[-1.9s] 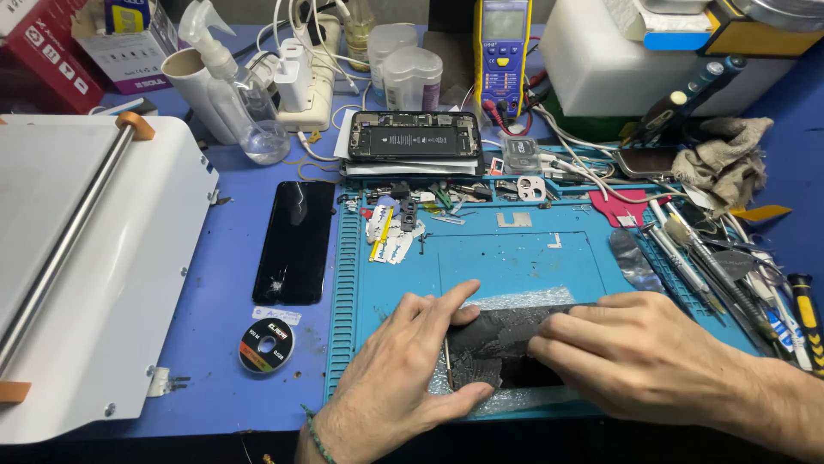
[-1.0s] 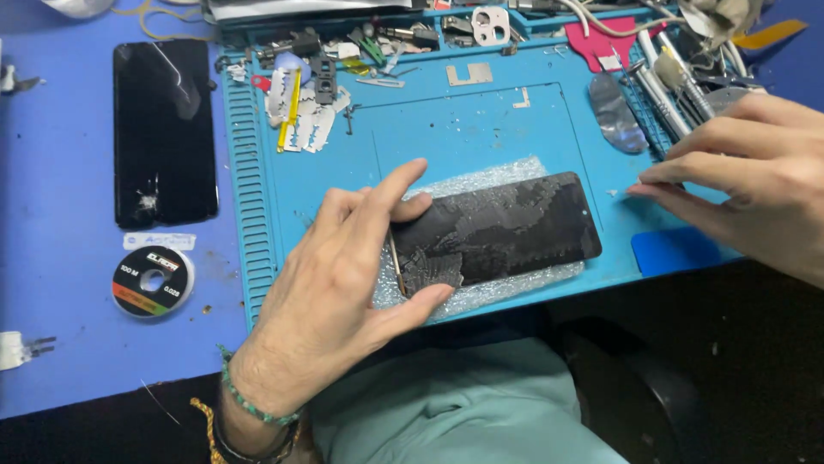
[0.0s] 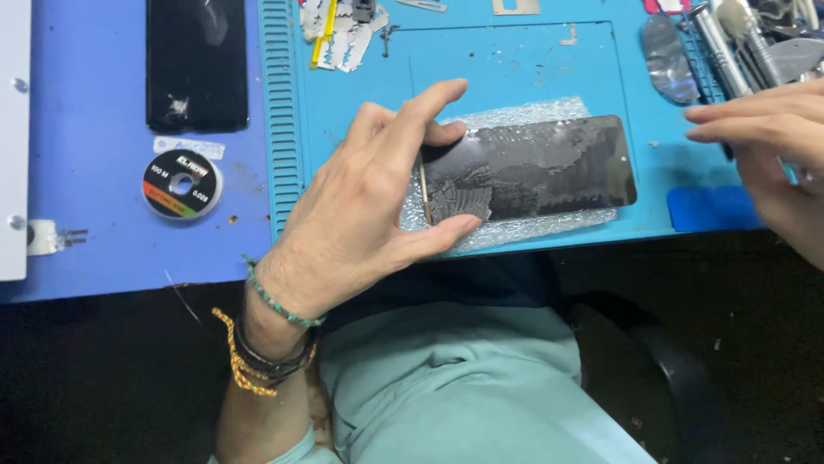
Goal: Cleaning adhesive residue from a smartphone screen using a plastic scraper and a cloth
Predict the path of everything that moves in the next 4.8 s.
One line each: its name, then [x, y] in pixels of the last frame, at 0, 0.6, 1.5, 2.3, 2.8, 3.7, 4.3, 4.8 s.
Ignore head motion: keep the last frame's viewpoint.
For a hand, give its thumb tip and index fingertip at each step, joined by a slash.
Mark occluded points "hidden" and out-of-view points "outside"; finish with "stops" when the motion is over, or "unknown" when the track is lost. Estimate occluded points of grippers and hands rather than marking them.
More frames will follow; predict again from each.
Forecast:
blue plastic scraper card: [716, 209] [716, 209] [716, 209] [716, 209] [716, 209] [716, 209] [707, 211] [523, 219]
left hand: [471, 228]/[457, 90] [468, 227]/[444, 91] [473, 232]/[440, 100] [476, 227]/[438, 102] [470, 234]/[459, 90] [475, 228]/[464, 90] [475, 232]/[461, 88] [467, 225]/[453, 113]
right hand: [717, 140]/[692, 123] [697, 177]/[672, 151] [487, 245]/[501, 206] [615, 200]/[632, 208] [707, 186]/[707, 184] [786, 211]/[774, 151] [739, 240]/[709, 192] [557, 235]/[521, 217]

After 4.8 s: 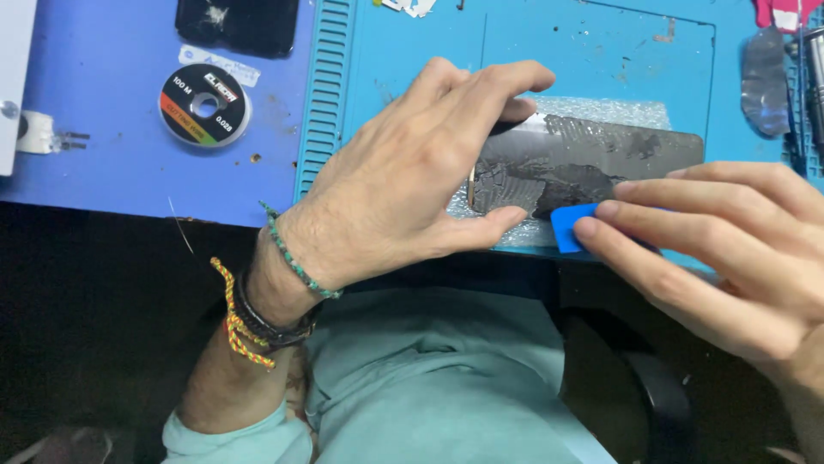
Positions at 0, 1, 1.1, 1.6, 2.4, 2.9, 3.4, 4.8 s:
blue plastic scraper card: [590, 228] [550, 214] [549, 212] [572, 194] [577, 195] [569, 197] stops
left hand: [516, 221]/[543, 90] [491, 227]/[528, 125] [497, 217]/[523, 123] [498, 217]/[518, 113] [492, 217]/[508, 115] [492, 218]/[508, 136] [493, 218]/[503, 144] [494, 220]/[507, 143]
right hand: [621, 254]/[582, 225] [588, 251]/[550, 227] [589, 251]/[547, 224] [586, 270]/[536, 237] [589, 256]/[542, 240] [579, 262]/[537, 241] [566, 263]/[535, 240] [569, 266]/[539, 243]

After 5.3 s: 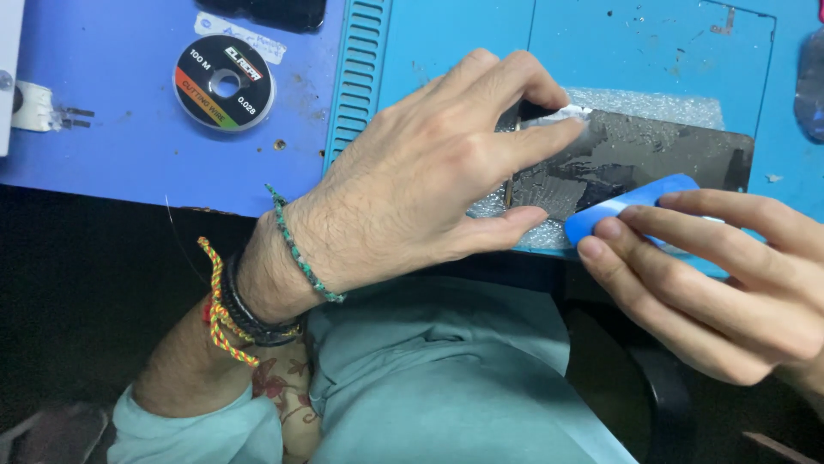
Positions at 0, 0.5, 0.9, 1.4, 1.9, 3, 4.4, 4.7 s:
right hand: [614, 269]/[585, 244] [607, 268]/[583, 244] [603, 263]/[584, 241] [599, 254]/[582, 238] [596, 254]/[583, 240] [631, 271]/[602, 236] [609, 259]/[586, 236] [606, 260]/[584, 238]

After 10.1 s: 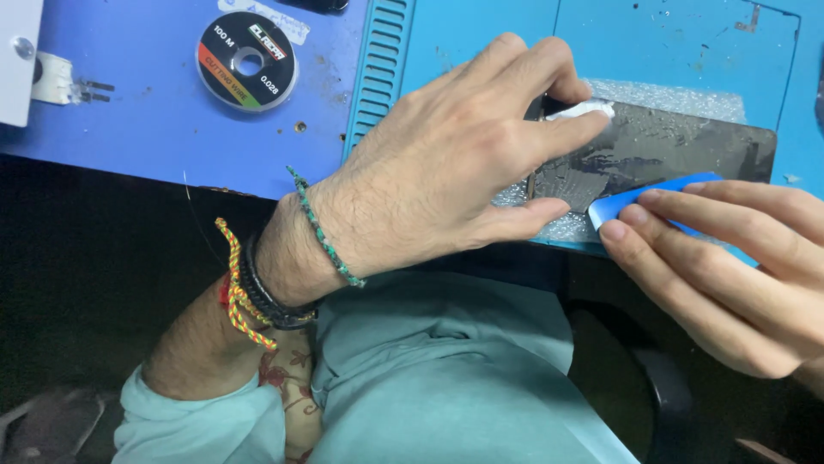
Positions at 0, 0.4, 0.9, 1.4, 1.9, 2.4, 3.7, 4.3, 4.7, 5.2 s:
right hand: [635, 251]/[608, 227] [628, 248]/[603, 224] [626, 251]/[601, 228] [624, 253]/[597, 229] [634, 263]/[599, 236] [627, 258]/[597, 235] [627, 261]/[590, 234] [624, 260]/[592, 235] [622, 258]/[593, 236] [628, 269]/[594, 238]

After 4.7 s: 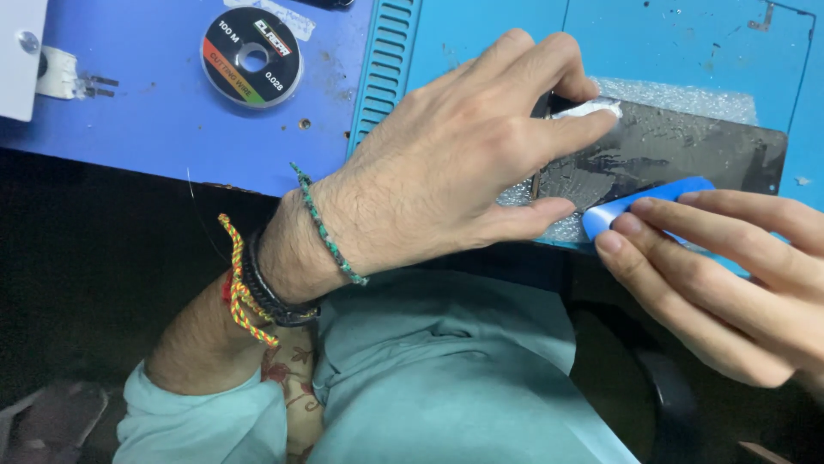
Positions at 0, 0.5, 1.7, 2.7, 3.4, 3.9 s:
blue plastic scraper card: [640, 205] [645, 208] [623, 283] [652, 263] [732, 282] [640, 272]
left hand: [567, 209]/[592, 126] [567, 210]/[596, 127] [573, 209]/[574, 138] [568, 212]/[576, 136] [570, 212]/[592, 126] [574, 212]/[586, 132]
right hand: [629, 261]/[599, 239] [634, 273]/[600, 241] [618, 220]/[601, 193] [634, 247]/[626, 201] [729, 258]/[665, 191] [631, 246]/[614, 198]

